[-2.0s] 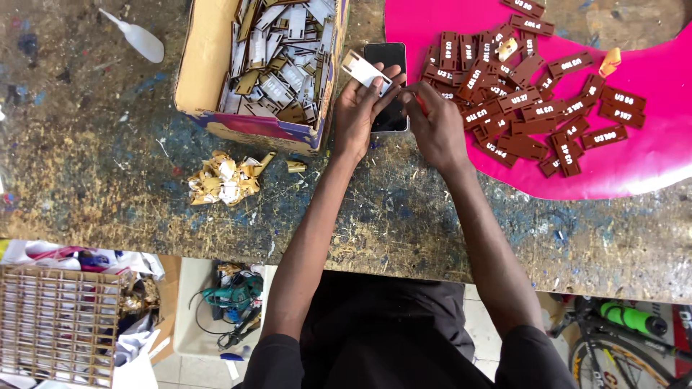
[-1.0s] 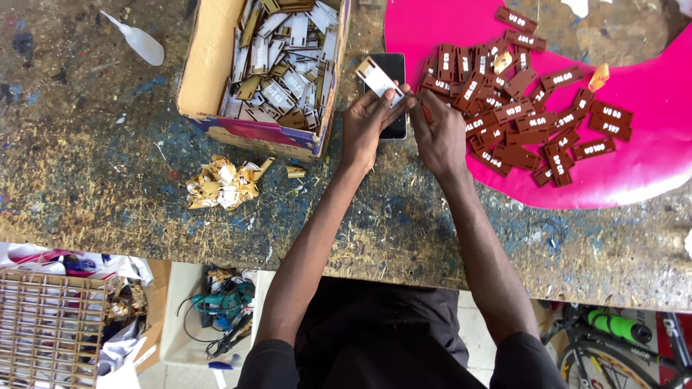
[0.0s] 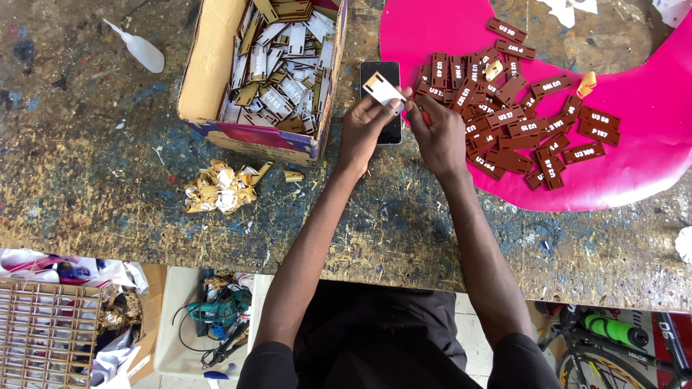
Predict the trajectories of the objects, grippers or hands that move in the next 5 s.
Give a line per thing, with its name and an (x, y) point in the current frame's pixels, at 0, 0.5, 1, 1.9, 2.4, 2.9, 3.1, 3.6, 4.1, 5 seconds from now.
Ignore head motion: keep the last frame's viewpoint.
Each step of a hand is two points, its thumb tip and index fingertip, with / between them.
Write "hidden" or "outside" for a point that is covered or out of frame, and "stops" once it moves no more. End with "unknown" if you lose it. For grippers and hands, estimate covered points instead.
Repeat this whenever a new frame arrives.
brown tag marked P 106: (385, 92) (380, 93) (388, 97) (402, 99) (401, 97) (385, 90) (379, 98) (402, 110) (389, 96) (425, 108)
orange utility knife: (426, 118) (415, 128) (431, 116) (421, 131) (406, 145) (398, 161) (362, 196) (332, 184) (412, 166) (431, 164)
scrap of backing paper: hidden hidden (400, 99) (384, 103) (386, 120) (336, 142) (317, 151) (271, 171) stops
left hand: (403, 103)/(400, 88) (383, 100)/(375, 99) (388, 102)/(379, 99) (397, 104)/(401, 76) (381, 103)/(404, 90) (372, 99)/(395, 80) (367, 89)/(389, 84) (390, 101)/(416, 88) (378, 97)/(388, 70) (412, 123)/(424, 95)
right hand: (410, 109)/(413, 123) (397, 122)/(401, 130) (409, 112)/(416, 109) (400, 133)/(399, 132) (390, 154)/(387, 150) (378, 176)/(377, 170) (345, 210)/(345, 200) (285, 188)/(291, 177) (402, 135)/(394, 130) (420, 122)/(425, 141)

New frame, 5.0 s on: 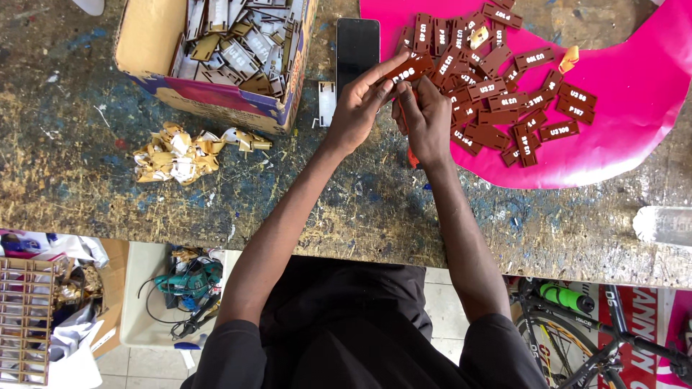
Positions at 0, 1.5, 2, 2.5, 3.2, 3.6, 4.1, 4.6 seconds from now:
brown tag marked P 106: (407, 72) (385, 54) (380, 49) (382, 50) (405, 68) (408, 70) (411, 67) (406, 66)
orange utility knife: (410, 135) hidden (438, 113) (420, 127) (407, 129) (411, 130) (413, 130) (412, 123)
left hand: (392, 89)/(406, 58) (371, 72)/(378, 39) (365, 69)/(372, 37) (365, 70)/(377, 37) (388, 84)/(401, 55) (393, 88)/(406, 58) (397, 90)/(406, 59) (390, 85)/(400, 53)
right hand: (400, 87)/(405, 110) (420, 89)/(415, 78) (388, 110)/(405, 97) (401, 95)/(409, 101) (411, 87)/(410, 94) stops

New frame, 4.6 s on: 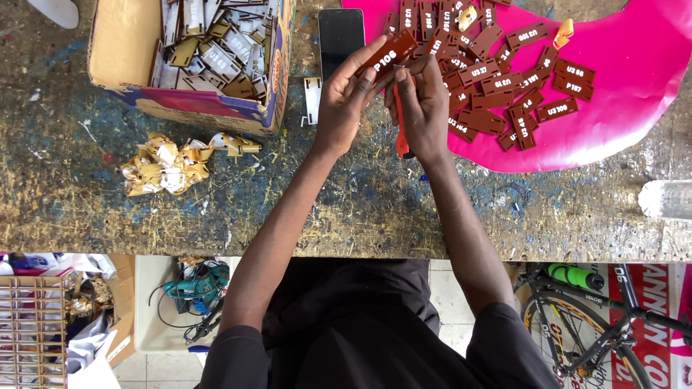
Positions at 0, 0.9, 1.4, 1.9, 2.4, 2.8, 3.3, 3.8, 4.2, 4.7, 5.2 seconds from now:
brown tag marked P 106: (389, 57) (392, 63) (393, 63) (389, 60) (393, 63) (387, 60) (365, 39) (355, 35) (373, 68) (433, 68) (433, 68)
orange utility knife: (400, 117) (410, 119) (409, 115) (403, 117) (403, 121) (402, 118) (398, 94) (400, 100) (446, 100) (487, 88) (459, 90)
left hand: (375, 79)/(383, 45) (380, 82)/(391, 51) (378, 80)/(389, 48) (374, 80)/(384, 47) (379, 83)/(390, 53) (372, 78)/(383, 46) (353, 64)/(355, 25) (348, 60)/(346, 23) (363, 71)/(365, 63) (434, 22)/outside outside
right hand: (401, 77)/(400, 87) (403, 73)/(408, 88) (404, 75)/(408, 87) (396, 78)/(403, 84) (397, 77)/(407, 86) (391, 83)/(398, 88) (386, 91)/(393, 80) (383, 99)/(389, 97) (481, 50)/(459, 52) (546, 49)/(517, 50) (506, 46)/(486, 51)

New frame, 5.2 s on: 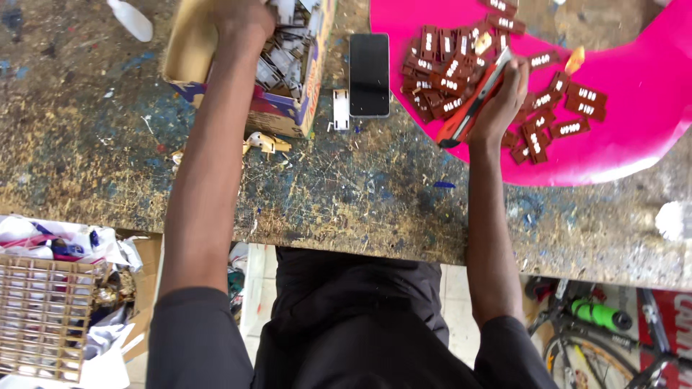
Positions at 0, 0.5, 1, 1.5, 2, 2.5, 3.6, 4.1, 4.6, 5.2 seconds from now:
orange utility knife: (472, 102) (459, 104) (449, 106) (443, 111) (446, 111) (447, 110) (429, 132) (408, 131) (430, 102) (428, 103)
white paper-covered tag: (341, 109) (341, 109) (341, 109) (341, 109) (341, 109) (341, 109) (392, 103) (384, 70) stops
tan paper-covered tag: hidden hidden hidden hidden (262, 17) (382, 141) stops
left hand: outside (281, 46)/(245, 2) (298, 68)/(291, 46) (291, 69)/(291, 55) (257, 0)/outside (366, 129)/(353, 128) (396, 100)/(395, 97) (404, 81)/(404, 76) (397, 91)/(401, 75) (396, 94)/(400, 79)
right hand: (515, 63)/(497, 68) (496, 65)/(482, 75) (478, 70)/(466, 84) (472, 69)/(454, 74) (473, 72)/(454, 82) (473, 71)/(456, 82) (412, 96)/(416, 103) (406, 91)/(409, 98) stops

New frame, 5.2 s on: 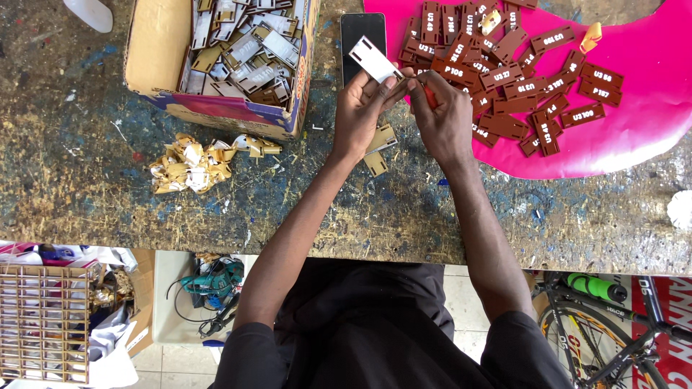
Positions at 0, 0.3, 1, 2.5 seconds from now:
orange utility knife: (430, 97) (429, 96) (435, 96) (441, 88)
white paper-covered tag: (376, 63) (377, 65) (385, 74) (395, 78)
left hand: (394, 88)/(398, 69) (396, 89)/(402, 72) (404, 96)/(404, 75) (393, 84)/(384, 82)
right hand: (411, 87)/(409, 96) (410, 91)/(409, 107) (412, 87)/(409, 85) (422, 89)/(423, 92)

